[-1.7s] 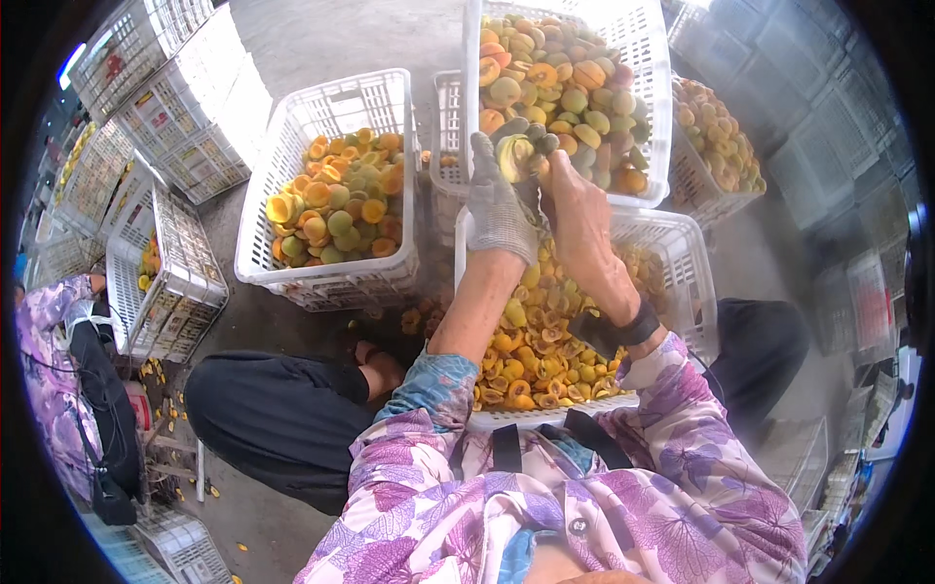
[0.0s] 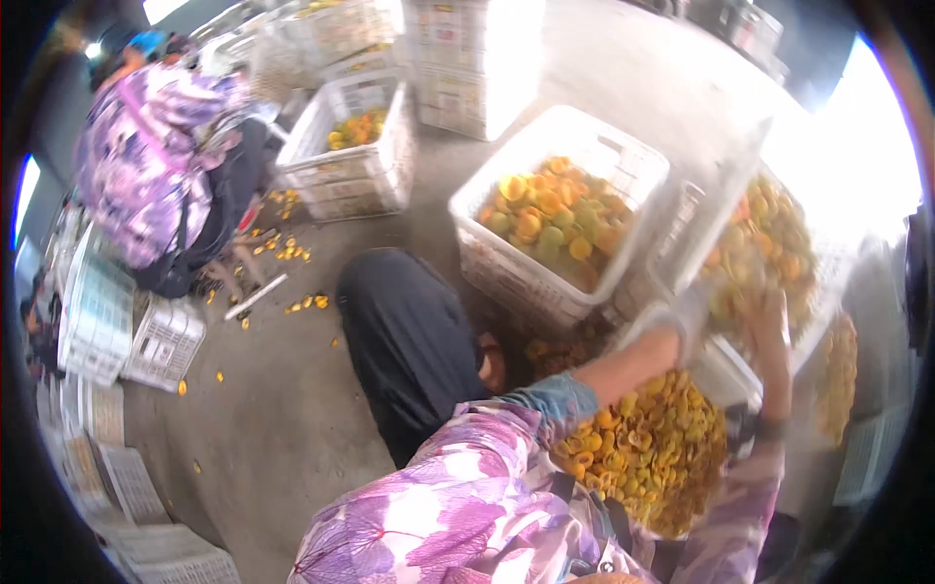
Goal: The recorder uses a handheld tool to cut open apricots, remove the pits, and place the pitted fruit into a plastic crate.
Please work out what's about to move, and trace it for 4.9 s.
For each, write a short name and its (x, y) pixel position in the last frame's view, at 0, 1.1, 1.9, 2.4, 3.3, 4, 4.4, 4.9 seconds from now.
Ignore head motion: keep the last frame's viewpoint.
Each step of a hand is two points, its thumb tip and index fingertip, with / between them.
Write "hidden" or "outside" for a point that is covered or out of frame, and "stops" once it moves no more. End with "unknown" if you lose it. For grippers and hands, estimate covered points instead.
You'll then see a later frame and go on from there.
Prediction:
small metal pitting tool: hidden hidden (678, 353) (695, 389) hidden hidden (664, 254) (604, 288)
yellow-green apricot half: hidden (696, 276) (681, 323) (696, 341) hidden hidden hidden hidden
left hand: (711, 273)/(720, 274) (668, 241)/(675, 242) (680, 284)/(686, 314) (708, 299)/(711, 320) (559, 217)/(550, 206) (645, 231)/(651, 231) (645, 238)/(659, 237) (551, 179)/(581, 174)
right hand: (741, 294)/(750, 287) (686, 310)/(686, 302) (670, 373)/(668, 359) (706, 402)/(702, 375) (716, 319)/(726, 300) (726, 305)/(735, 290) (670, 272)/(678, 248) (600, 306)/(606, 288)

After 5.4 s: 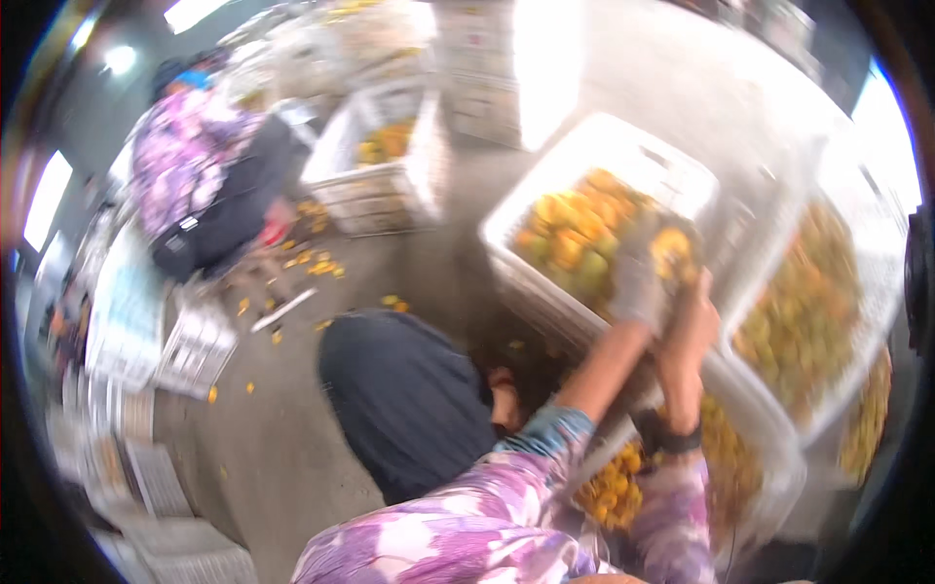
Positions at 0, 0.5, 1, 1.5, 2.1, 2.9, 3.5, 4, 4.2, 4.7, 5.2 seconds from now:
small metal pitting tool: (687, 273) (712, 299) (722, 341) (716, 342) (728, 394) (731, 328) (727, 268) (661, 259) (650, 265) (667, 284) (670, 296)
orange apricot half: (671, 251) (709, 266) (724, 313) (717, 304) (730, 333) hidden hidden hidden hidden hidden hidden
green apricot half: hidden hidden hidden hidden hidden hidden (660, 233) (652, 242) (638, 242) (653, 257) (662, 265)
left hand: (654, 219)/(675, 221) (702, 230)/(717, 250) (717, 275)/(726, 299) (709, 262)/(723, 294) (742, 300)/(749, 309) (709, 268)/(722, 269) (635, 196)/(662, 197) (617, 196)/(661, 216) (609, 206)/(648, 222) (630, 205)/(664, 241) (644, 221)/(661, 225)
right hand: (701, 276)/(684, 294) (702, 329)/(702, 326) (707, 364)/(709, 341) (701, 356)/(702, 343) (717, 417)/(730, 393) (762, 311)/(770, 295) (716, 283)/(726, 272) (674, 294)/(680, 263) (662, 292)/(667, 260) (660, 294)/(664, 279) (673, 318)/(678, 282)

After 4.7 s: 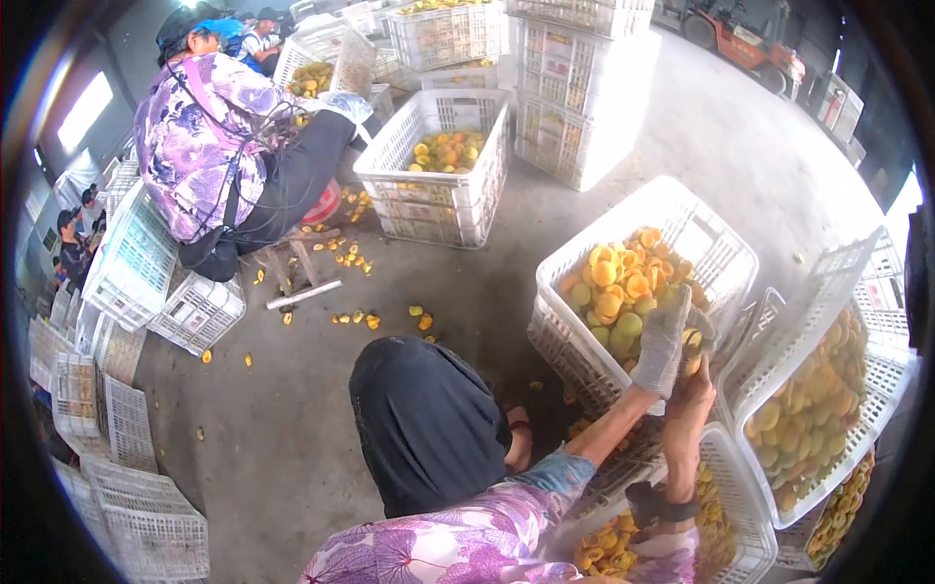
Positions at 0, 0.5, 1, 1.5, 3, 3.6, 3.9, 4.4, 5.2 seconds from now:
small metal pitting tool: (691, 362) (694, 376) (692, 364) (695, 405) hidden hidden (796, 398) (775, 411) (715, 358)
green apricot half: (691, 339) (697, 349) (697, 340) (704, 370) hidden hidden hidden hidden hidden
orange apricot half: hidden hidden hidden hidden hidden (805, 396) (782, 395) (755, 397) (649, 288)
left hand: (682, 286)/(703, 325) (692, 304)/(703, 309) (676, 285)/(705, 319) (704, 320)/(706, 358) (687, 340)/(699, 339) (737, 365)/(746, 371) (763, 415)/(774, 379) (762, 410)/(760, 395) (635, 260)/(659, 261)
right hand: (682, 370)/(689, 357) (692, 396)/(704, 364) (685, 391)/(701, 367) (685, 417)/(689, 403) (779, 392)/(800, 383) (792, 419)/(798, 403) (773, 413)/(782, 391) (755, 419)/(762, 393) (774, 399)/(788, 378)

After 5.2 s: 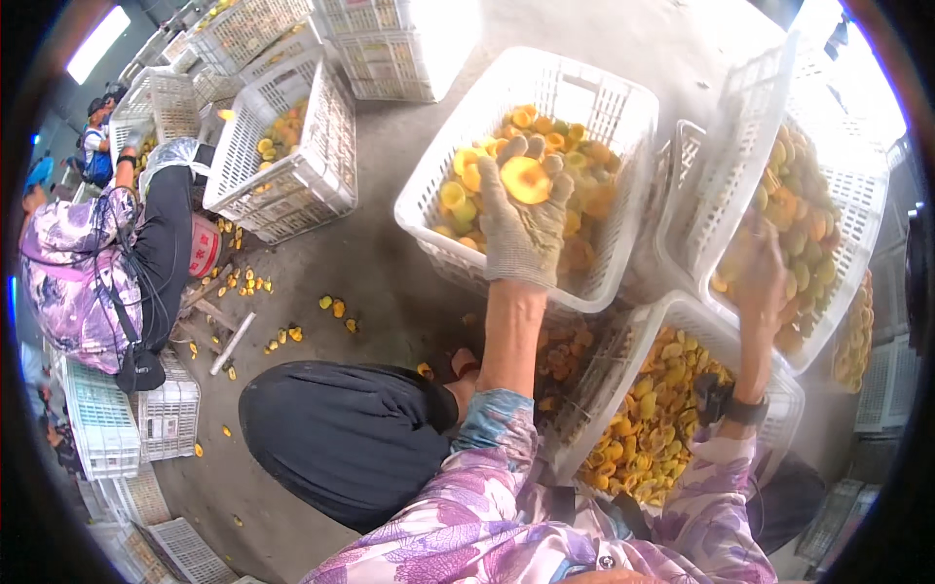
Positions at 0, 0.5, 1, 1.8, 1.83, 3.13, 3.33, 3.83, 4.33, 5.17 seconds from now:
small metal pitting tool: (646, 230) (570, 207) (575, 233) (792, 217) (782, 201) (761, 267) (765, 279) (730, 257) (685, 233) (680, 308)
orange apricot half: (526, 180) (536, 191) (548, 213) hidden hidden hidden hidden hidden hidden hidden
yellow-green apricot half: hidden hidden hidden hidden hidden (736, 256) (742, 262) (684, 221) (666, 206) (683, 268)
left hand: (494, 155)/(527, 144) (506, 158)/(538, 158) (512, 168)/(561, 192) (559, 183)/(599, 184) (566, 188)/(603, 187) (724, 252)/(728, 245) (715, 273)/(718, 245) (674, 201)/(689, 204) (649, 176)/(670, 175) (670, 182)/(699, 251)
right hand: (738, 250)/(747, 222) (584, 238)/(588, 221) (570, 252)/(573, 221) (761, 246)/(765, 235) (758, 244)/(762, 233) (743, 280)/(757, 245) (738, 289)/(758, 249) (768, 278)/(781, 253) (689, 261)/(699, 246) (685, 325)/(684, 315)

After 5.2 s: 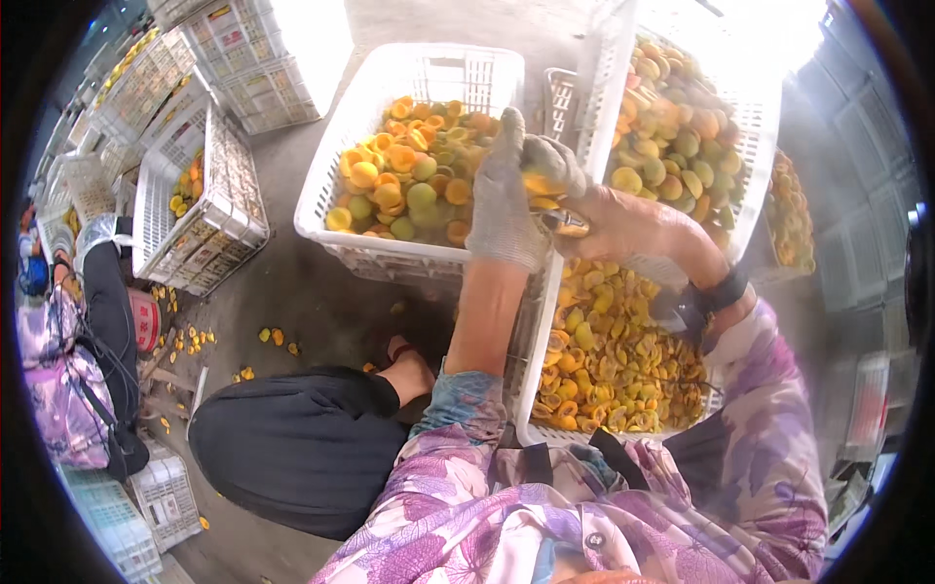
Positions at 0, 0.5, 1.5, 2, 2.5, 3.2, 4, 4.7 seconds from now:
small metal pitting tool: (561, 225) hidden hidden (559, 177) (539, 175) (619, 239) (610, 195) (600, 154)
pale yellow apricot half: hidden hidden (625, 157) (531, 159) (522, 163) (615, 214) hidden hidden
left hand: (503, 113)/(550, 163) (486, 150)/(504, 129) (571, 162)/(584, 159) (498, 129)/(538, 132) (490, 130)/(514, 133) (611, 153)/(630, 202) (501, 154)/(528, 144) (516, 139)/(562, 139)
right hand: (571, 238)/(569, 231) (650, 181)/(650, 168) (616, 193)/(629, 159) (572, 209)/(579, 188) (556, 203)/(558, 182) (614, 257)/(605, 250) (646, 199)/(637, 167) (594, 191)/(586, 176)

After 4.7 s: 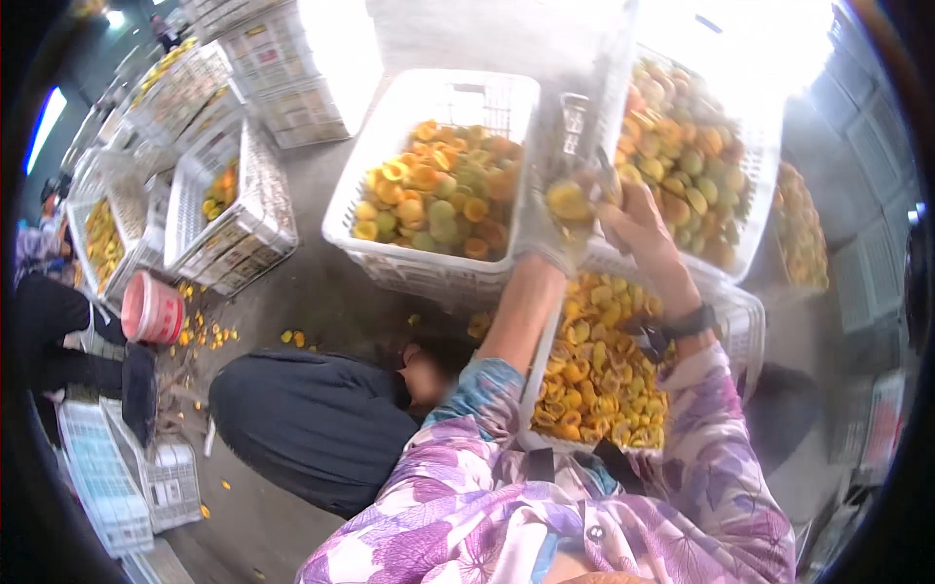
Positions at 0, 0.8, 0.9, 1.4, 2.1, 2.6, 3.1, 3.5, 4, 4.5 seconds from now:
small metal pitting tool: (608, 175) (587, 209) (584, 215) (582, 243) hidden hidden hidden (564, 217) (560, 211) (617, 239)
yellow apricot half: (570, 201) (574, 198) (569, 204) (574, 222) (573, 228) hidden hidden hidden hidden hidden
yellow apricot half: hidden hidden hidden hidden hidden (635, 217) (605, 211) (529, 185) (541, 194) (607, 212)
left hand: (533, 162)/(575, 162) (523, 158)/(567, 175) (520, 162)/(562, 181) (532, 170)/(569, 205) (538, 183)/(563, 184) (553, 176)/(568, 171) (565, 186)/(573, 173) (483, 153)/(529, 152) (495, 153)/(537, 162) (584, 154)/(610, 179)
right hand: (602, 210)/(595, 196) (594, 242)/(602, 210) (593, 246)/(598, 216) (587, 264)/(594, 243) (642, 322)/(639, 311) (652, 218)/(650, 198) (618, 198)/(618, 192) (575, 232)/(575, 223) (567, 242)/(573, 204) (606, 271)/(605, 260)

